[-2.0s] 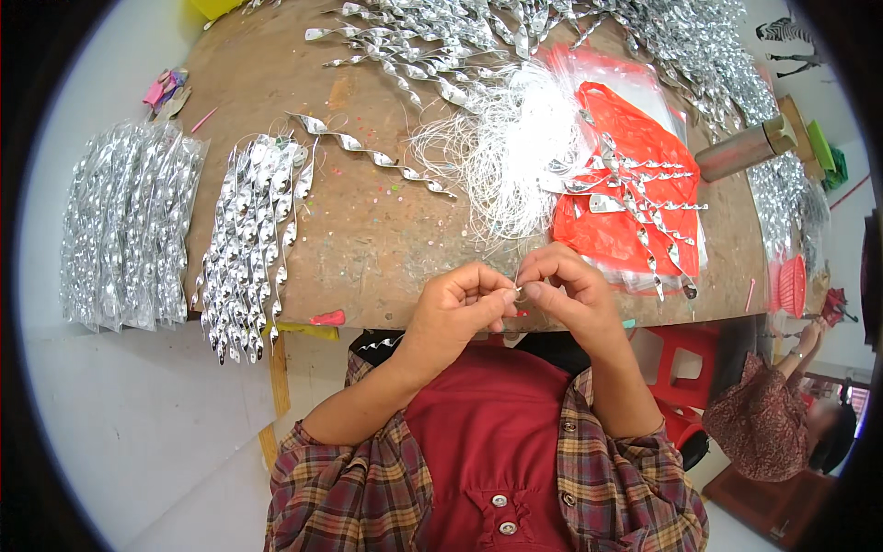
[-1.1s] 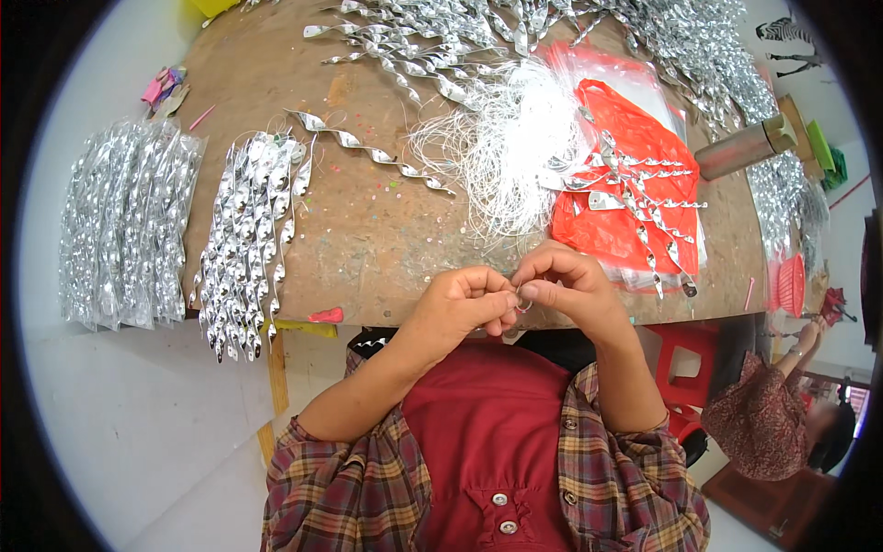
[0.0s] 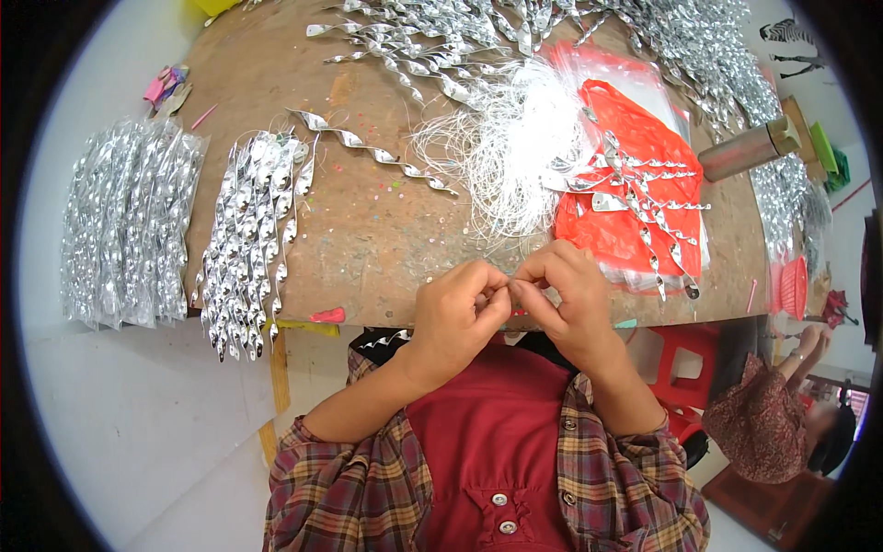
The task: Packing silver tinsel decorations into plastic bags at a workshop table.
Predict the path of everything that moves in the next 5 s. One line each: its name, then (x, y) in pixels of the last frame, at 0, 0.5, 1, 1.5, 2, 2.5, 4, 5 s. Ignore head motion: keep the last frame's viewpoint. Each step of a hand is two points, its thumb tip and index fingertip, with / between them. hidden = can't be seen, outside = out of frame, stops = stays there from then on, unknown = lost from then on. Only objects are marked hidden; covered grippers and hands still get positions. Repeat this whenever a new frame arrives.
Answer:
silver spiral ornament: (397, 335) (384, 343) (383, 346) (393, 342) (380, 343) (387, 345) hidden hidden
silver spiral ornament: (375, 153) (375, 153) (375, 153) (375, 153) (375, 153) (375, 153) (375, 153) (342, 244)
thin silver string: (510, 282) (518, 287) (522, 289) (523, 283) (525, 271) (541, 269) hidden hidden
left hand: (504, 290)/(500, 286) (504, 287)/(509, 286) (506, 286)/(511, 288) (510, 285)/(512, 284) (503, 284)/(508, 282) (517, 303)/(530, 288) (287, 235)/(275, 196) (347, 196)/(354, 188)
right hand: (523, 284)/(530, 278) (531, 294)/(531, 286) (529, 290)/(528, 280) (534, 285)/(536, 277) (530, 287)/(525, 270) (552, 250)/(550, 248) (459, 203)/(444, 187) (549, 276)/(551, 268)

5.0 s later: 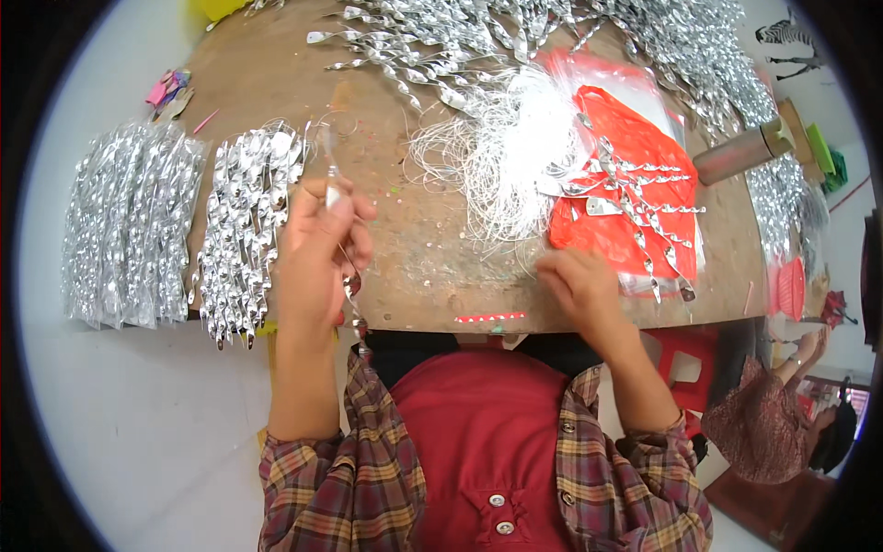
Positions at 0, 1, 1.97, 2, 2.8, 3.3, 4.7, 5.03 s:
silver spiral ornament: (341, 248) (436, 341) (466, 294) (465, 294) (465, 296) hidden (385, 329) (375, 338)
thin silver string: hidden (510, 295) (538, 259) (538, 258) (529, 255) (526, 285) (520, 283) (507, 294)
left hand: (346, 201)/(352, 194) (508, 290)/(508, 291) (495, 303)/(499, 251) (495, 303)/(499, 251) (495, 304)/(506, 250) (504, 298)/(519, 275) (458, 328)/(487, 290) (426, 343)/(448, 311)
right hand: (543, 279)/(545, 271) (528, 310)/(526, 304) (552, 277)/(555, 277) (552, 275)/(555, 276) (552, 274)/(552, 270) (543, 283)/(538, 279) (577, 257)/(570, 256) (565, 257)/(558, 255)

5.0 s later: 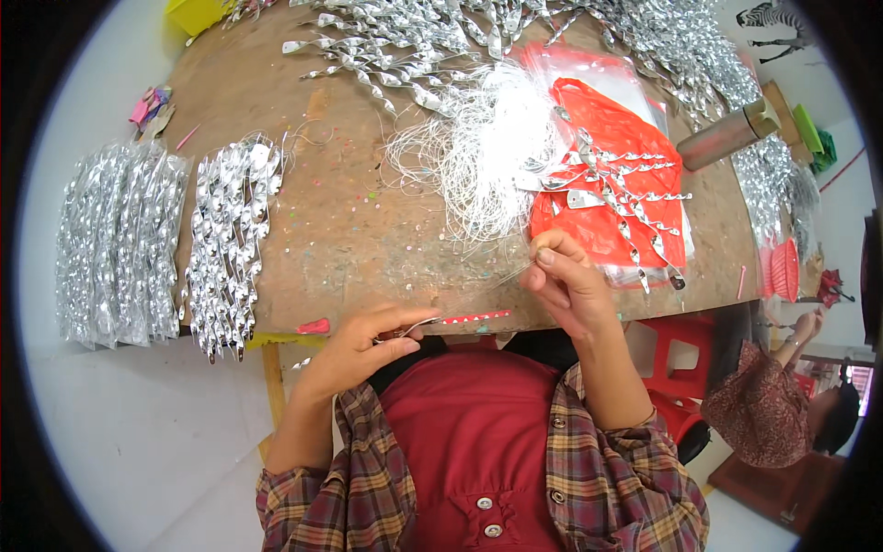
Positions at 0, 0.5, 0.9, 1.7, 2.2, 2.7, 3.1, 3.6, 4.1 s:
thin silver string: (490, 293) (501, 289) (508, 280) (485, 286) (491, 285) (497, 284) (497, 281) (498, 283) (485, 284)
left hand: (412, 346)/(432, 313) (487, 316)/(498, 292) (482, 296)/(484, 294) (476, 300)/(483, 289) (473, 294)/(479, 288) (476, 292)/(483, 287) (478, 290)/(485, 283) (480, 288)/(488, 280) (485, 297)/(487, 293)
right hand: (546, 252)/(539, 251) (523, 275)/(518, 275) (537, 259)/(533, 244) (503, 291)/(499, 287) (504, 292)/(500, 289) (510, 286)/(508, 279) (509, 285)/(507, 281) (509, 288)/(507, 284) (497, 291)/(498, 281)

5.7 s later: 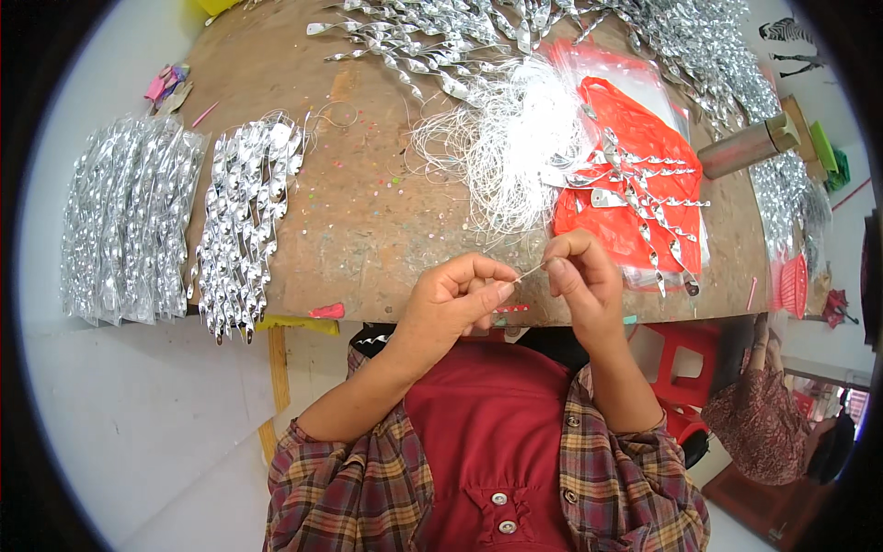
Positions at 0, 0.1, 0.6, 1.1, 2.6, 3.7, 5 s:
silver spiral ornament: (382, 338) (382, 339) (451, 321) (476, 266) (382, 196) (385, 192) (387, 182)
bunch of silver spiral ornaments: (243, 222) (243, 222) (243, 222) (243, 222) (305, 231) (284, 239) (291, 234)
thin silver string: (528, 272) (532, 276) (501, 271) hidden hidden hidden hidden
left hand: (505, 285)/(510, 280) (509, 291)/(514, 285) (482, 267)/(490, 270) (446, 296)/(457, 268) (302, 247)/(269, 219) (364, 282)/(352, 246) (358, 286)/(343, 254)
right hand: (547, 269)/(548, 265) (558, 257)/(553, 255) (514, 290)/(512, 289) (622, 183)/(614, 174) (420, 242)/(400, 228) (415, 240)/(388, 237) (407, 232)/(387, 233)

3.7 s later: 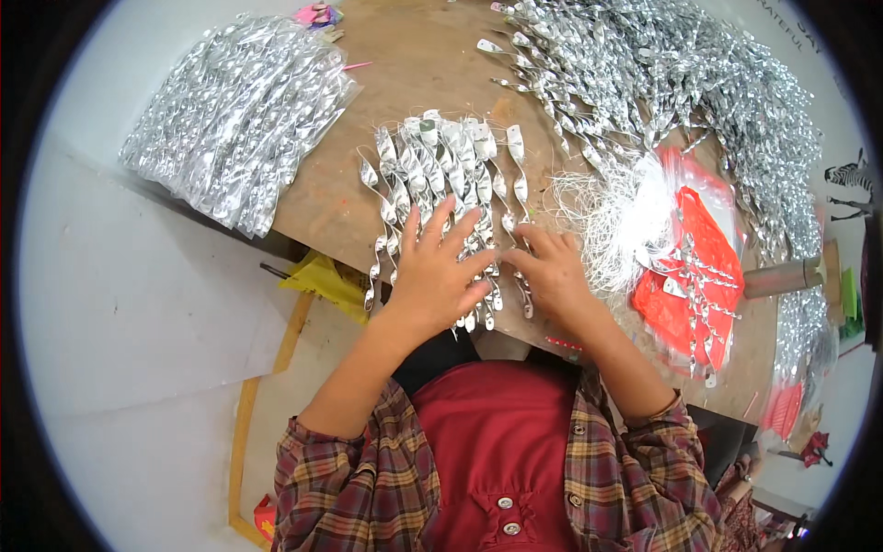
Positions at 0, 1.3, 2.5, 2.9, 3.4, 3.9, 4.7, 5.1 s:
bunch of silver spiral ornaments: (439, 214) (439, 213) (432, 220) (434, 220) (441, 220) (449, 219) (490, 219) (492, 222)
left hand: (482, 282)/(488, 248) (473, 284)/(473, 251) (420, 273)/(424, 252) (417, 282)/(418, 257) (402, 266)/(381, 231) (411, 264)/(393, 227) (442, 259)/(432, 220) (443, 258)/(436, 217)
right hand: (531, 266)/(511, 254) (529, 257)/(514, 251) (512, 262)/(494, 258) (485, 267)/(463, 263) (479, 270)/(456, 263) (472, 267)/(451, 258) (507, 270)/(488, 262) (514, 271)/(490, 261)

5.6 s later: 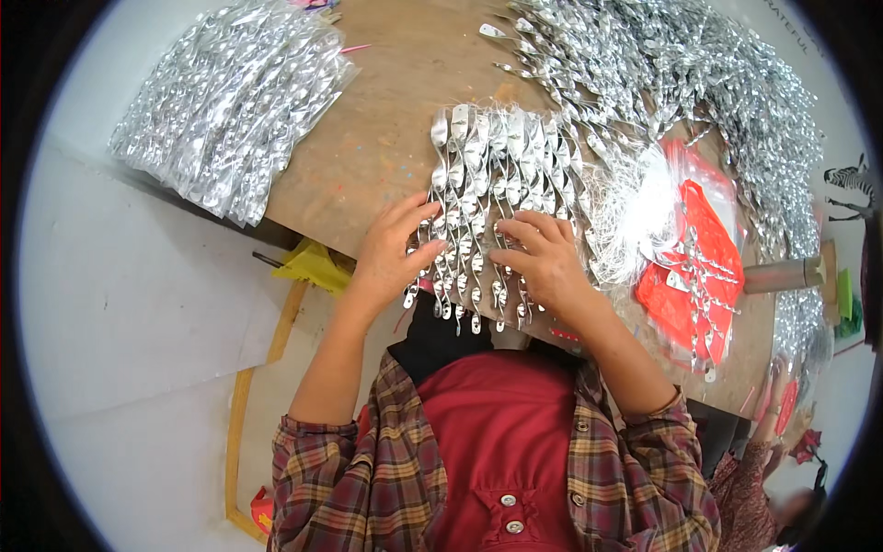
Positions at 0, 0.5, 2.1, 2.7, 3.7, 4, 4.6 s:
bunch of silver spiral ornaments: (497, 210) (498, 209) (495, 212) (497, 213) (506, 205) (502, 202) (519, 205)
left hand: (439, 245)/(433, 207) (431, 247)/(433, 208) (407, 231)/(427, 205) (396, 217)/(407, 188) (460, 195)/(442, 151) (477, 200)/(457, 160) (503, 231)/(488, 170)
right hand: (524, 263)/(500, 254) (500, 267)/(475, 264) (474, 274)/(449, 273) (471, 263)/(440, 251) (540, 257)/(556, 230) (517, 258)/(533, 225) (522, 264)/(549, 223)

